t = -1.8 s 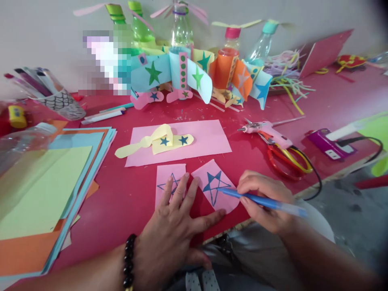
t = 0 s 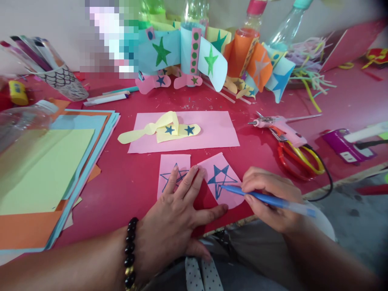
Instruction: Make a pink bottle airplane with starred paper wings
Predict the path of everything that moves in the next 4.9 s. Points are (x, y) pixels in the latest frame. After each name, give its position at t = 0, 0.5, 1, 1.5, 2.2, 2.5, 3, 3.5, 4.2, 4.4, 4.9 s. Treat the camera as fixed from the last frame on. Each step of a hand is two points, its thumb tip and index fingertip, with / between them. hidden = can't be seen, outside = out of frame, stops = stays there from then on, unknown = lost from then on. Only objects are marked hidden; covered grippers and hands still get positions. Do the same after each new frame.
right hand: (247, 198)/(246, 197) (247, 198)/(245, 197) (245, 200)/(243, 199) (246, 194)/(245, 193) (245, 196)/(243, 195) (245, 203)/(244, 202) (247, 206)/(246, 206) (250, 195)/(248, 193) (248, 205)/(246, 205) (249, 195)/(248, 195) (249, 193)/(249, 193)

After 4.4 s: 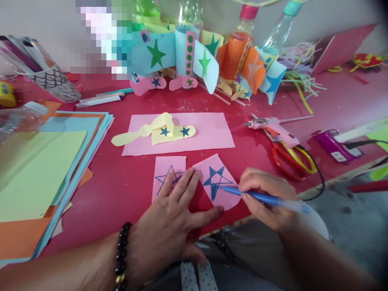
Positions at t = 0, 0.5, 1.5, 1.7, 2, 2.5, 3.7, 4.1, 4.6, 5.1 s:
blue marker pen: (264, 198) (264, 196) (258, 197) (257, 192) (257, 197) (255, 196) (256, 192) (258, 192) (262, 191) (264, 193)
right hand: (244, 197)/(243, 197) (244, 194)/(243, 194) (241, 195)/(239, 194) (241, 189)/(238, 188) (239, 194)/(237, 194) (239, 194)/(236, 192) (239, 189)/(237, 188) (242, 186)/(239, 186) (245, 185)/(243, 186) (245, 187)/(244, 188)

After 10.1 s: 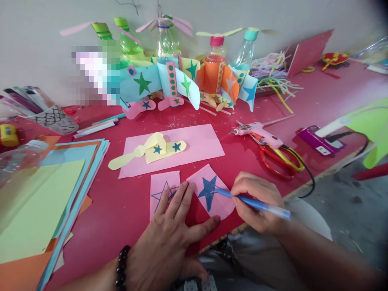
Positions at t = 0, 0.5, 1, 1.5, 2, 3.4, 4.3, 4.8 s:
blue marker pen: (252, 203) (251, 206) (253, 207) (251, 208) (257, 194) (243, 178) (250, 187) (244, 187)
rounded pink paper wing with filled blue star: (210, 191) (210, 191) (210, 191) (210, 191) (210, 191) (219, 198) (212, 192) (209, 191)
pink paper wing with outlined star: (165, 196) (165, 196) (165, 196) (165, 196) (165, 196) (178, 218) (170, 197) (167, 202)
left hand: (212, 289)/(222, 219) (211, 286)/(221, 218) (213, 288)/(221, 218) (212, 288)/(221, 218) (211, 285)/(224, 217) outside/(225, 234) (207, 255)/(208, 213) (208, 256)/(208, 212)
right hand: (235, 198)/(234, 202) (235, 202)/(234, 204) (237, 202)/(236, 205) (235, 205)/(234, 206) (240, 190)/(237, 190) (233, 183)/(226, 176) (237, 188)/(230, 183) (231, 187)/(226, 182)

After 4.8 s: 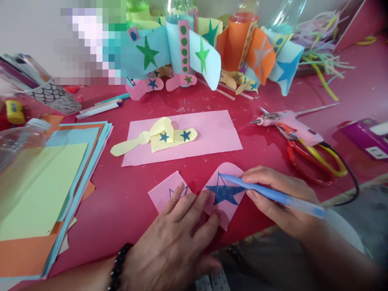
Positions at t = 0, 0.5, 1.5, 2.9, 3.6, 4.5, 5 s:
blue marker pen: (270, 194) (272, 201) (273, 199) (278, 208) (281, 219) (282, 215) (283, 214)
left hand: (217, 263)/(219, 213) (217, 268)/(219, 217) (220, 268)/(218, 216) (225, 287)/(219, 227) (226, 286)/(220, 228) (224, 286)/(219, 228) (222, 282)/(220, 228)
right hand: (251, 191)/(246, 184) (251, 197)/(244, 192) (254, 196)/(246, 192) (257, 205)/(251, 200) (258, 215)/(250, 212) (258, 213)/(251, 209) (259, 209)/(253, 206)

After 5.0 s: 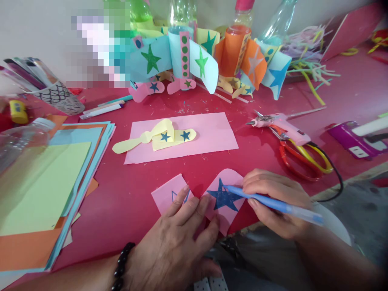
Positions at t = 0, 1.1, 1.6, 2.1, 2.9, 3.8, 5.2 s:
blue marker pen: (273, 204) (276, 202) (268, 198) (269, 199) (277, 205) (280, 207) (285, 209)
right hand: (253, 201)/(247, 198) (256, 201)/(251, 197) (249, 195)/(241, 189) (251, 197)/(245, 191) (254, 202)/(251, 199) (257, 205)/(252, 204) (260, 207)/(257, 208)

